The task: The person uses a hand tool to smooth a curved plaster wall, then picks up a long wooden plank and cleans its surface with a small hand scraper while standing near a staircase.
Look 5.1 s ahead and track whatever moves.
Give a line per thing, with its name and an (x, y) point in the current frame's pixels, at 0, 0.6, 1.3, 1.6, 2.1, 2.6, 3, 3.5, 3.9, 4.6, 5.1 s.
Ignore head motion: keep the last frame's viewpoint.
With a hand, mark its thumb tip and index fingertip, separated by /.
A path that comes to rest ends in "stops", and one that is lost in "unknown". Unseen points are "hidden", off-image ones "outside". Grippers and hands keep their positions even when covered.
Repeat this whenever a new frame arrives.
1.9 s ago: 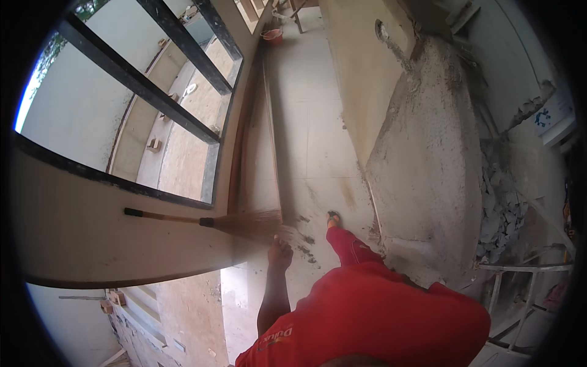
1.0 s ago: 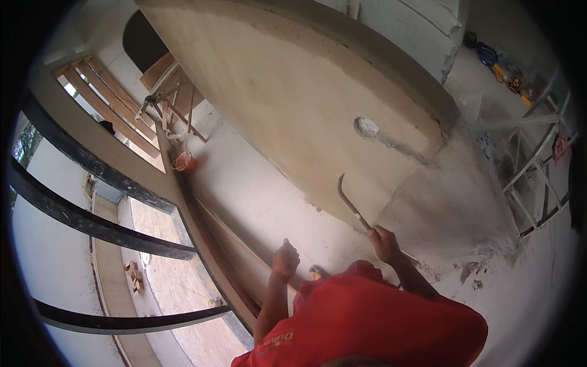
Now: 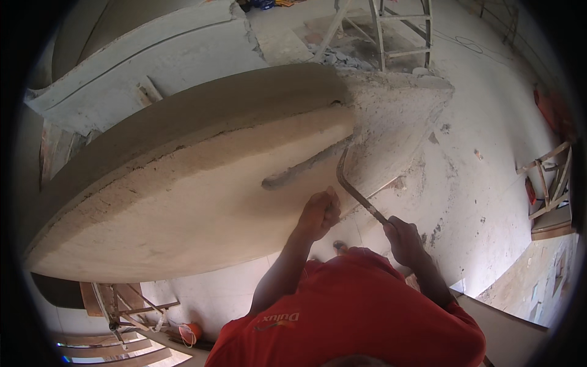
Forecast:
metal crowbar: (378, 216) (356, 216) (351, 226) (344, 222) (342, 228) (336, 228) (326, 229) (325, 237) (320, 235) (312, 237) (300, 235)
left hand: (327, 187)/(333, 205) (345, 147)/(352, 167) (357, 143)/(360, 163) (353, 137)/(356, 157) (347, 133)/(352, 146) (343, 134)/(344, 139) (338, 130)/(332, 139) (342, 128)/(340, 130) (339, 129)/(336, 127) (343, 134)/(356, 117) (345, 134)/(358, 119)
right hand: (387, 224)/(391, 231) (360, 235)/(368, 241) (351, 239)/(355, 252) (345, 236)/(349, 249) (342, 247)/(343, 260) (330, 244)/(335, 251) (323, 242)/(326, 250) (319, 282)/(314, 293) (315, 280)/(311, 291) (303, 277)/(300, 285) (286, 267)/(284, 273)

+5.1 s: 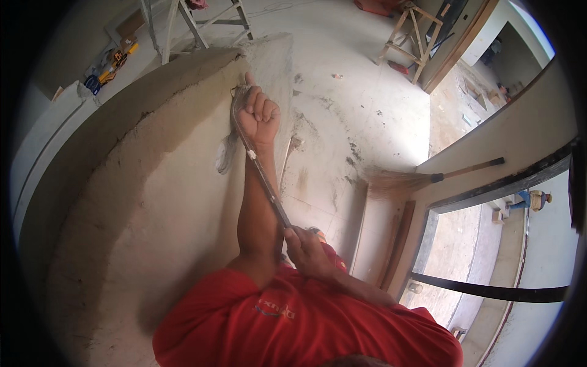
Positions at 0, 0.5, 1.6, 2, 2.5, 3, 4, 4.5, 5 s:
metal crowbar: (272, 197) (269, 201) (328, 276) (302, 364) outside outside outside hidden hidden
left hand: (245, 89)/(248, 72) (250, 99)/(258, 96) (268, 283)/(284, 285) (286, 362)/(299, 358) outside outside outside outside outside
right hand: (289, 230)/(293, 242) (297, 240)/(298, 259) (352, 242)/(360, 234) (293, 314)/(292, 301) (253, 351)/(250, 341) outside/(240, 366) outside unknown

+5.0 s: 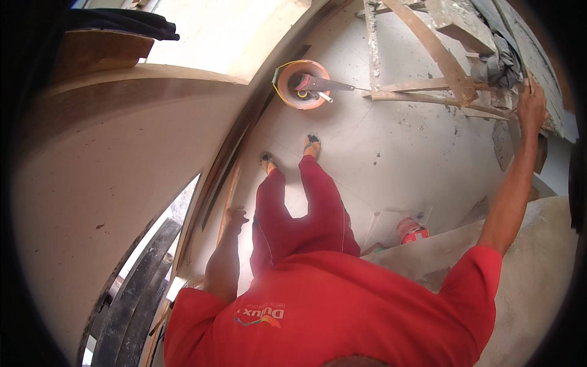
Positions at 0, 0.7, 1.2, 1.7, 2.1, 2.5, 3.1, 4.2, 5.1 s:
metal crowbar: (515, 44) hidden hidden hidden hidden hidden (538, 72) stops
long black plank: (220, 176) (220, 176) (220, 176) (244, 133) (242, 133) (243, 141) (229, 152) (265, 187) (313, 172)
metal pincers with brown handles: hidden hidden hidden (307, 94) (306, 101) (318, 145) (330, 221) (324, 194) (489, 150)
left hand: (243, 209)/(244, 208) (248, 174)/(245, 174) (250, 159)/(240, 156) (241, 163)/(241, 162) (232, 171)/(230, 171) (225, 193)/(219, 193) (206, 227)/(205, 224) (188, 148)/(184, 116) (348, 75)/(312, 90)
right hand: (526, 81)/(530, 74) (313, 114)/(317, 115) (311, 100)/(312, 102) (307, 100)/(308, 102) (310, 107)/(311, 106) (318, 148)/(321, 143) (375, 183)/(361, 177) (284, 184)/(293, 180) (462, 173)/(474, 161)

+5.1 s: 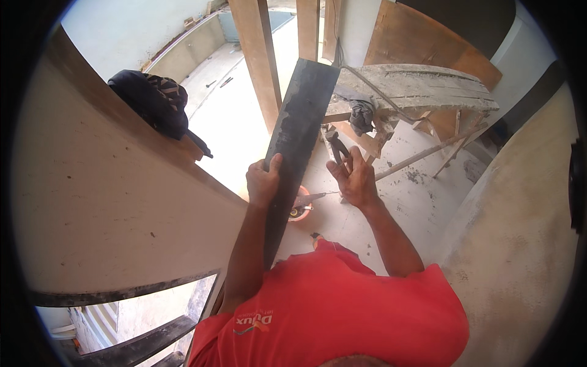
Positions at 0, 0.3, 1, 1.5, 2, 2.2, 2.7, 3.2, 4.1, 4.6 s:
long black plank: (279, 206) (289, 210) (265, 215) (224, 218) (248, 203) (253, 199) (255, 204) (242, 211) (279, 192) (279, 195)
metal pincers with brown handles: (339, 151) (333, 107) (308, 125) (300, 138) (288, 182) (292, 210) (308, 137) (317, 115) (273, 234) (283, 229)
left hand: (278, 156)/(272, 170) (288, 161)/(282, 175) (253, 172)/(261, 185) (198, 184)/(219, 197) (224, 153)/(235, 168) (245, 105)/(251, 132) (201, 122)/(209, 129) (218, 193)/(233, 213) (283, 115)/(283, 132) (285, 115)/(281, 134)
right hand: (325, 165)/(345, 164) (324, 120)/(353, 117) (295, 100)/(291, 105) (286, 139)/(288, 146) (286, 198)/(285, 190) (276, 221)/(272, 207) (281, 134)/(296, 142) (319, 83)/(303, 98) (289, 236)/(291, 229) (292, 236)/(296, 224)

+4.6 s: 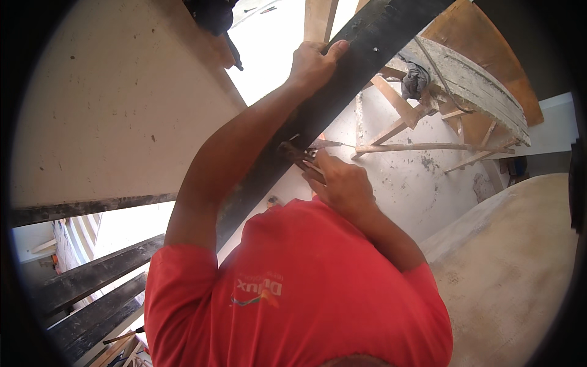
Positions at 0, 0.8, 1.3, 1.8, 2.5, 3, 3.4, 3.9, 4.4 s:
long black plank: (305, 127) (296, 129) (295, 128) (295, 123) (295, 124) (296, 121) (299, 120) (303, 122) (293, 126)
metal pincers with brown handles: (307, 162) (306, 170) (303, 170) (308, 166) (343, 117) (343, 120) (343, 121) (349, 124) (312, 170)
left hand: (348, 44)/(334, 63) (343, 34)/(335, 57) (340, 32)/(333, 55) (336, 31)/(328, 55) (286, 150)/(282, 139) (288, 142)/(291, 138) (288, 145)/(292, 140) (295, 146)/(295, 139) (285, 146)/(286, 141)
right hand: (314, 173)/(322, 161) (303, 135)/(298, 135) (296, 138)/(292, 138) (306, 132)/(300, 137) (324, 106)/(328, 111) (324, 109)/(327, 113) (323, 110)/(326, 116) (329, 111)/(332, 116) (301, 138)/(298, 142)

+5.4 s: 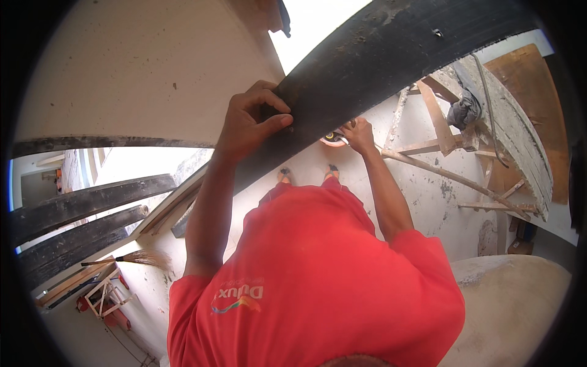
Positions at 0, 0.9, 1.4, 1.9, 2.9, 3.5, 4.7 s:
long black plank: (307, 115) (269, 149) (326, 118) (326, 133) (328, 128) (328, 130) (287, 156)
metal pincers with brown handles: (350, 124) (351, 152) (392, 126) (400, 156) (367, 130) (340, 160) (341, 181)
left hand: (289, 120)/(286, 112) (226, 132)/(231, 134) (254, 145)/(244, 158) (290, 129)/(276, 146) (317, 106)/(306, 120) (315, 106)/(303, 122) (350, 91)/(336, 108)
right hand: (339, 126)/(345, 122) (356, 112)/(360, 113) (386, 100)/(389, 114) (388, 136)/(397, 154) (359, 139)/(376, 124) (359, 121)/(355, 125) (346, 142)/(347, 148)

